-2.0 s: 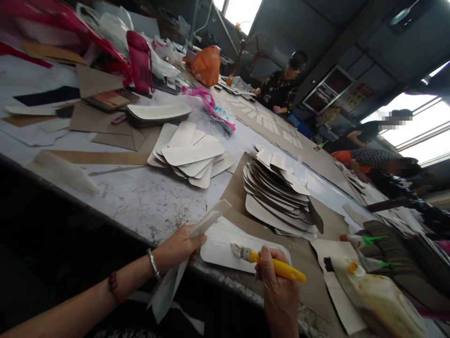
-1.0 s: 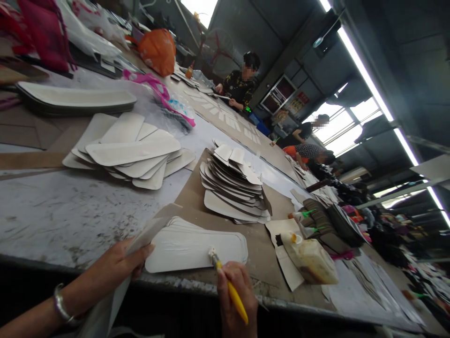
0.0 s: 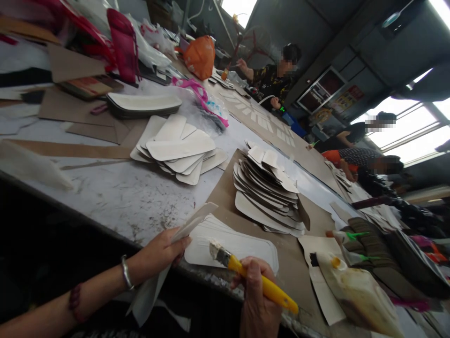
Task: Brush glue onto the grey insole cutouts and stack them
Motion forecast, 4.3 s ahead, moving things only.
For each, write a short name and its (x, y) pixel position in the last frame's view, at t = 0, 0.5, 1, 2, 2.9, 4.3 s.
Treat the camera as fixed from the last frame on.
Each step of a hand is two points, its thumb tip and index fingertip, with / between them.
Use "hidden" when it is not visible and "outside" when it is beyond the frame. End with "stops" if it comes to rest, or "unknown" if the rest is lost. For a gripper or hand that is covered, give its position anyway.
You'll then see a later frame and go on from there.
yellow-handled glue brush: (252, 276) (234, 272) (295, 291) (228, 266) (224, 280) hidden
bunch of white fabric strips: (169, 253) (168, 254) (170, 253) (171, 263) (178, 275) (148, 271)
left hand: (194, 240)/(186, 250) (194, 240)/(188, 251) (195, 240)/(180, 254) (200, 256)/(195, 281) (200, 273)/(209, 270) (185, 258)/(176, 269)
right hand: (249, 262)/(238, 268) (240, 261)/(230, 269) (291, 279)/(285, 278) (209, 253)/(211, 257) (215, 263)/(210, 265) unknown

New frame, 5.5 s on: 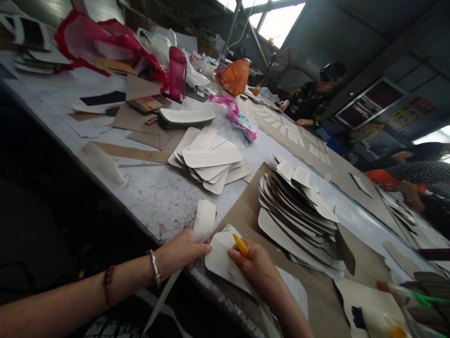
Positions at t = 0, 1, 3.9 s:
yellow-handled glue brush: (244, 251) (246, 258) outside
bunch of white fabric strips: (193, 244) (198, 237) (176, 259)
single white fabric strip: (255, 291) (250, 282) (243, 283)
grey insole cutout: (252, 272) (252, 272) (244, 286)
left hand: (215, 249)/(212, 252) (219, 248)/(216, 248) (213, 259)/(200, 245)
right hand: (232, 250)/(234, 256) (240, 268)/(242, 267) (317, 322)/(304, 332)

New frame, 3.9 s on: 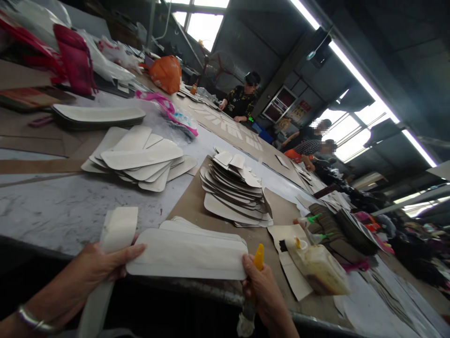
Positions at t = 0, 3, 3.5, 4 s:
yellow-handled glue brush: (254, 282) hidden hidden (244, 277)
bunch of white fabric strips: (108, 261) (108, 262) (106, 267) (105, 231)
single white fabric strip: (188, 253) (198, 259) (185, 257) (191, 245)
grey insole cutout: (188, 254) (197, 259) (185, 258) (191, 245)
left hand: (151, 243)/(141, 241) (150, 242)/(159, 241) (147, 242)/(158, 244) (140, 224)/(136, 240)

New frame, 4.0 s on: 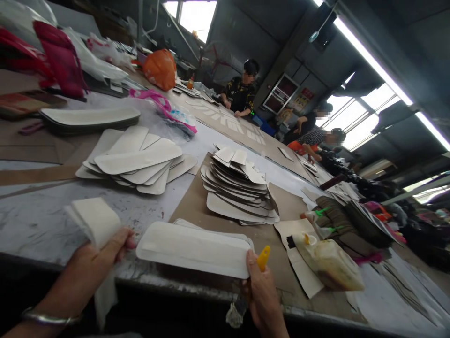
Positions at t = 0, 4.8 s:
yellow-handled glue brush: (252, 282) (262, 264)
bunch of white fabric strips: (101, 242) (134, 237)
single white fabric strip: (195, 249) (204, 248)
grey insole cutout: (195, 250) (204, 249)
left hand: (138, 232)/(136, 249) (164, 229)/(156, 240)

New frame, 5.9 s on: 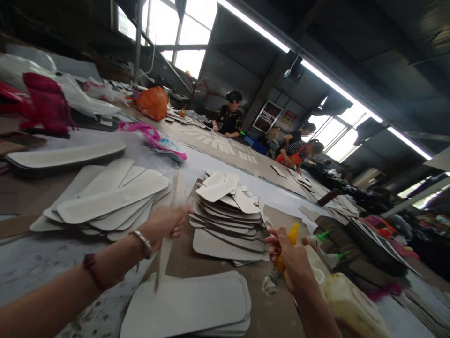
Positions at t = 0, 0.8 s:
yellow-handled glue brush: (282, 256) (279, 279)
bunch of white fabric strips: (171, 225) (115, 305)
left hand: (195, 211)/(185, 221) (139, 306)/(138, 298)
right hand: (280, 224)/(273, 231) (264, 269)/(260, 275)

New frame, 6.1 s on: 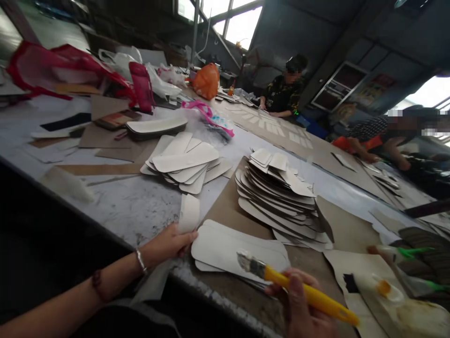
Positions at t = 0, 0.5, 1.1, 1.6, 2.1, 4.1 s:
yellow-handled glue brush: (295, 287) (245, 262) (281, 277) (303, 289) (289, 292) hidden
left hand: (202, 233)/(191, 250) (197, 235)/(193, 250) (195, 236)/(183, 254) stops
right hand: (283, 272)/(278, 272) (242, 250)/(243, 255) (278, 264)/(280, 270) (295, 275)/(293, 277) (280, 285)/(279, 279) unknown

